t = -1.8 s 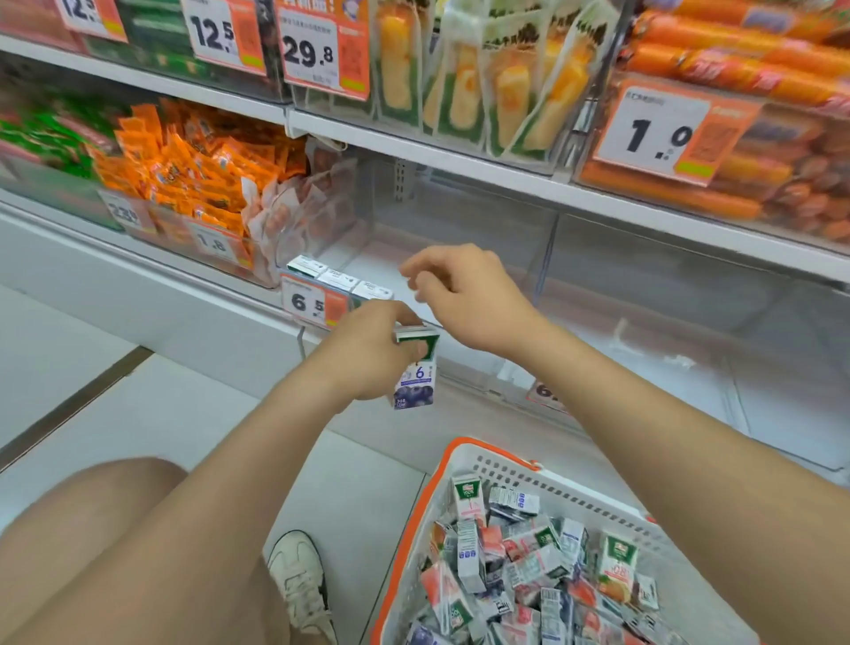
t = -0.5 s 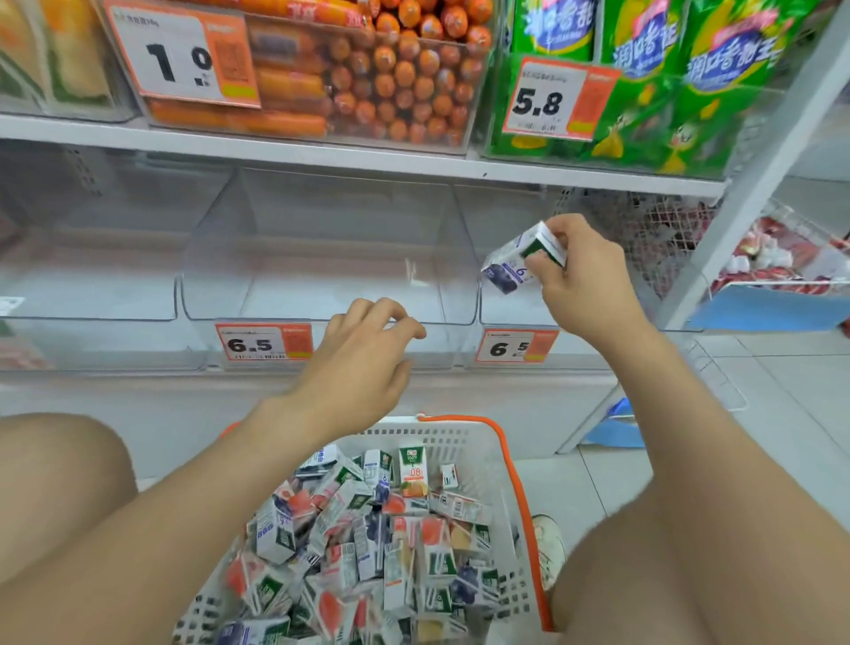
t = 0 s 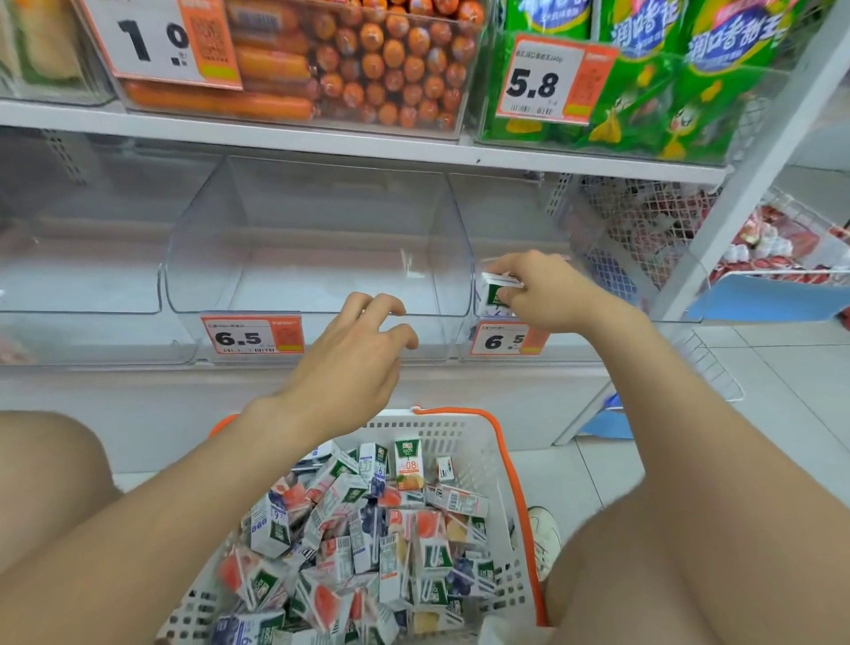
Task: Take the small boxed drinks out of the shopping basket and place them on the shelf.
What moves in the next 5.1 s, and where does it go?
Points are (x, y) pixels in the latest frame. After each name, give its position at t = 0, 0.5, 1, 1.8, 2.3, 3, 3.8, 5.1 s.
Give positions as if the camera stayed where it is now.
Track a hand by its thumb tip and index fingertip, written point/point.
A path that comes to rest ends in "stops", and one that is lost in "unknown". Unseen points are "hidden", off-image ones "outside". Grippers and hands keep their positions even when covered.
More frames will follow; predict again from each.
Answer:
purple grape juice carton: (497, 297) (490, 318) stops
pink peach juice carton: hidden hidden hidden hidden (335, 472) (293, 372) (43, 256) (30, 331)
pink peach juice carton: hidden hidden hidden hidden (371, 457) (349, 354) (130, 261) (84, 330)
left hand: (391, 357)/(410, 339) (386, 365)/(406, 349) (369, 480)/(367, 497) (344, 500)/(344, 481) (334, 438)/(338, 436) (273, 334)/(289, 316) outside/(31, 202) (134, 392)/(128, 404)
right hand: (511, 291)/(491, 274) (497, 299)/(485, 298) (419, 487)/(427, 510) (429, 556)/(410, 538) (369, 465)/(372, 458) (339, 310)/(364, 352) (120, 239)/(132, 233) (187, 406)/(188, 411)

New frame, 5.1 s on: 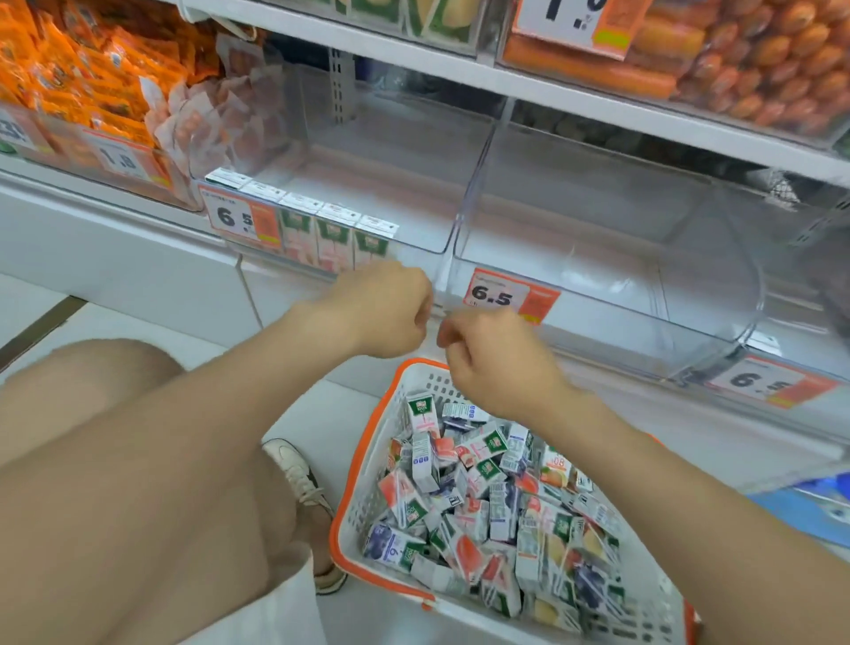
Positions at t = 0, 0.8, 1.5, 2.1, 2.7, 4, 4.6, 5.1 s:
purple grape juice carton: hidden hidden (479, 396) (513, 353) (532, 335) (374, 257) (604, 295) outside
pink peach juice carton: hidden hidden (504, 413) (544, 378) (560, 345) (410, 270) (397, 262) (397, 262)
left hand: (413, 317)/(413, 327) (426, 488)/(450, 435) (495, 365)/(484, 379) (582, 322)/(538, 311) (571, 291)/(555, 319) (380, 239)/(382, 227) (617, 258)/(595, 242) (712, 344)/(736, 331)
right hand: (461, 346)/(447, 348) (510, 479)/(485, 428) (514, 410)/(513, 384) (561, 349)/(570, 339) (588, 309)/(580, 320) (444, 237)/(432, 241) (613, 289)/(623, 238) outside

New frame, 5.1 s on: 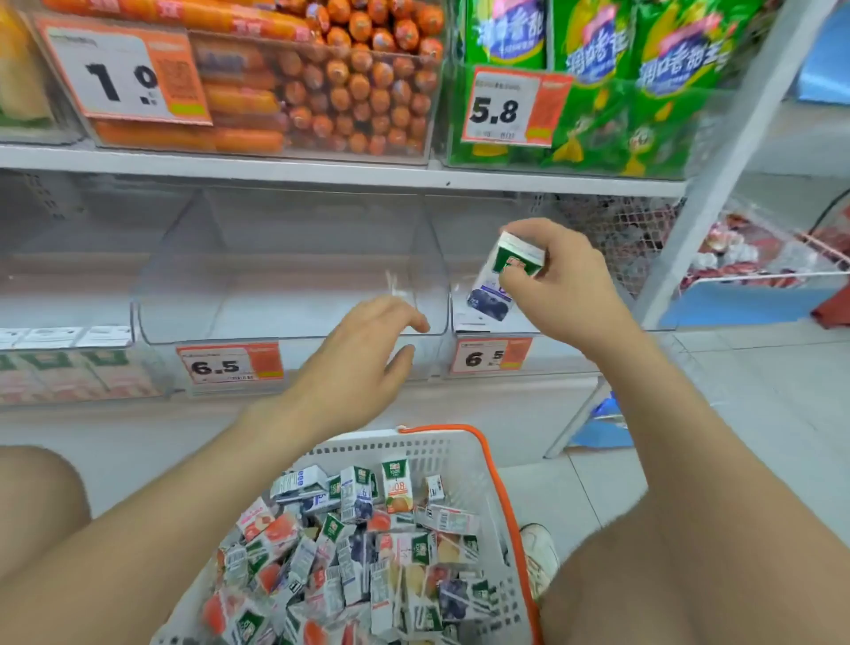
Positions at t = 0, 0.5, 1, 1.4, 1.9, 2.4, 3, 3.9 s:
purple grape juice carton: (505, 277) (501, 334) stops
orange juice carton: hidden hidden hidden hidden hidden (372, 530) (352, 429) (388, 369)
purple grape juice carton: (465, 597) (465, 597) (465, 597) (465, 597) (447, 569) (427, 538) (411, 377) (533, 272)
left hand: (407, 346)/(424, 328) (420, 381)/(443, 348) (394, 447)/(393, 457) (375, 560)/(372, 555) (397, 632)/(396, 569) (384, 486)/(381, 487) (345, 389)/(339, 403) (391, 358)/(393, 334)
right hand: (510, 267)/(500, 240) (515, 321)/(488, 316) (421, 417)/(423, 436) (453, 554)/(451, 550) (465, 601)/(461, 594) (418, 574)/(444, 548) (408, 363)/(417, 381) (524, 273)/(539, 244)

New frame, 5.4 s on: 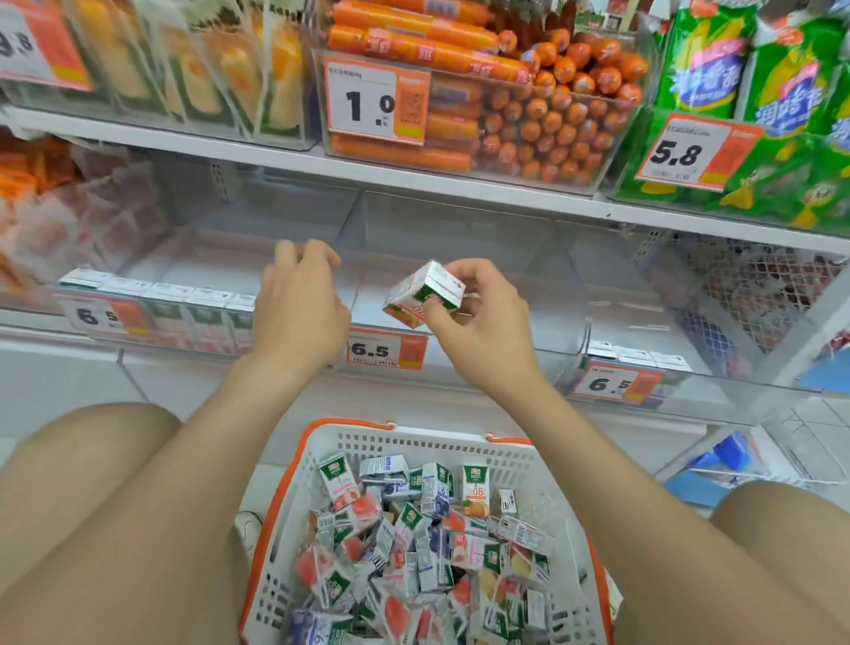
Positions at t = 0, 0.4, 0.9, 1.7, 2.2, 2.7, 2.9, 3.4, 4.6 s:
orange juice carton: (424, 294) (350, 329) stops
purple grape juice carton: (384, 469) (384, 469) (384, 469) (394, 470) (396, 467) (398, 463) (413, 446) (401, 315) (401, 287)
orange juice carton: (475, 489) (475, 489) (475, 489) hidden hidden (460, 456) (460, 430) (464, 344) hidden
left hand: (321, 295)/(334, 269) (317, 333)/(319, 303) (345, 423)/(342, 414) (369, 492)/(388, 452) (372, 496)/(387, 464) (399, 452)/(392, 465) (411, 442)/(421, 451) (442, 351)/(400, 315) (396, 273)/(390, 246)
right hand: (433, 305)/(441, 279) (368, 313)/(360, 320) (407, 411)/(399, 420) (481, 505)/(469, 470) (480, 514)/(471, 487) (462, 452)/(470, 429) (457, 422)/(464, 415) (467, 318)/(470, 302) (436, 282)/(421, 251)

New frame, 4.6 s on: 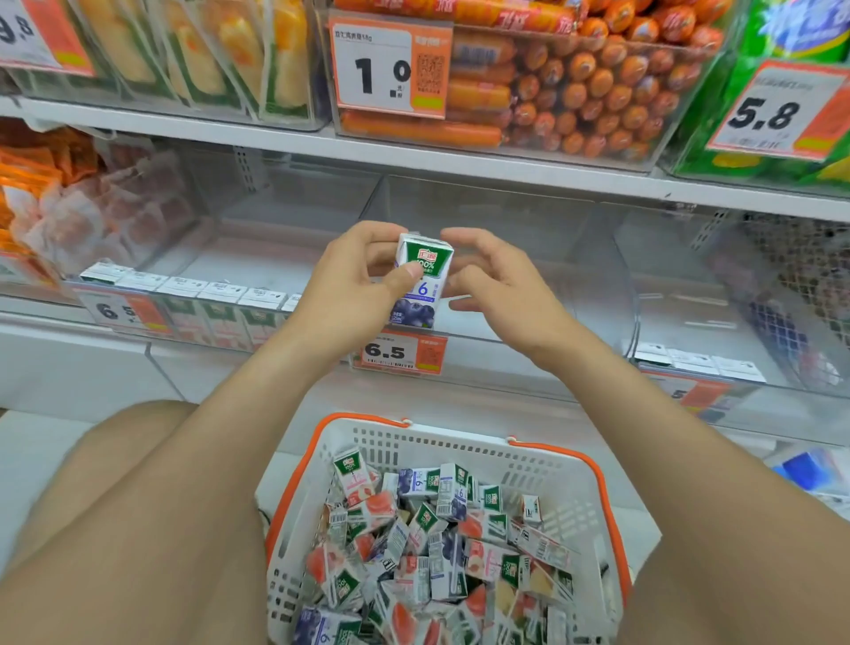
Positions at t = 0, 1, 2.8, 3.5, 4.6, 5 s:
purple grape juice carton: (420, 282) (780, 364) (773, 399) stops
pink peach juice carton: hidden hidden (479, 632) (465, 455) (400, 332) (401, 328)
orange juice carton: hidden hidden hidden (527, 463) (457, 338) (454, 340)
left hand: (412, 267)/(405, 237) (612, 409)/(636, 356) (440, 634)/(458, 608) (447, 449)/(457, 447) (408, 327)/(394, 308) (400, 321)/(405, 298)
right hand: (457, 277)/(441, 242) (810, 368)/(775, 342) outside/(500, 599) (539, 459)/(544, 440) (469, 322)/(450, 299) (482, 287)/(466, 304)

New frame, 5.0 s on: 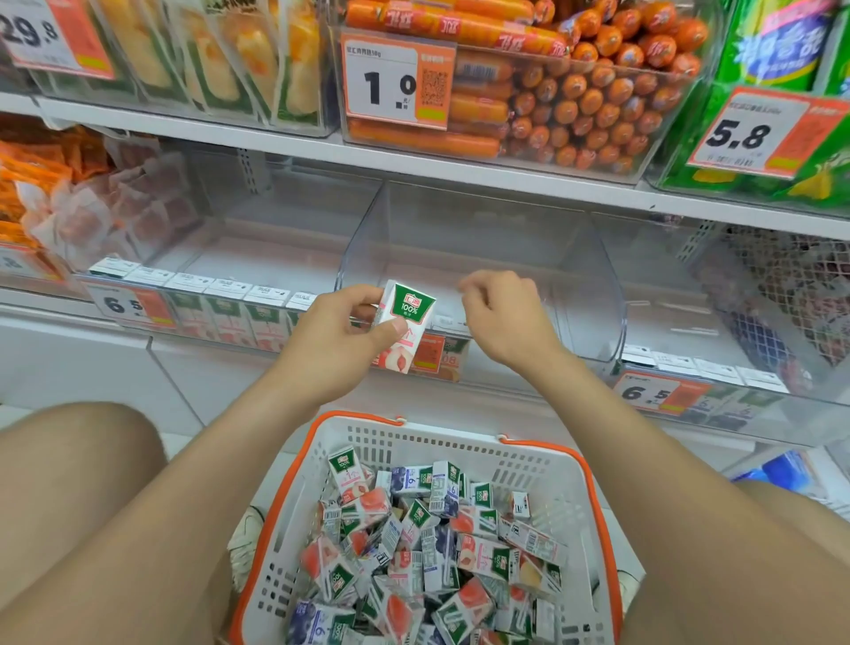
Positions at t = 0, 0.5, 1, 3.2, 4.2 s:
pink peach juice carton: (402, 326) (313, 269) (156, 238) (136, 258) (136, 258)
pink peach juice carton: (328, 568) (328, 568) hidden (347, 564) (375, 344)
pink peach juice carton: (394, 610) hidden hidden (392, 593) (438, 337)
left hand: (402, 318)/(407, 297) (237, 225)/(249, 228) (142, 272)/(48, 247) (312, 563)/(346, 534) (378, 306)/(396, 333)
right hand: (479, 289)/(464, 305) (328, 248)/(328, 249) (151, 231)/(167, 234) (400, 601)/(414, 601) (426, 330)/(425, 328)

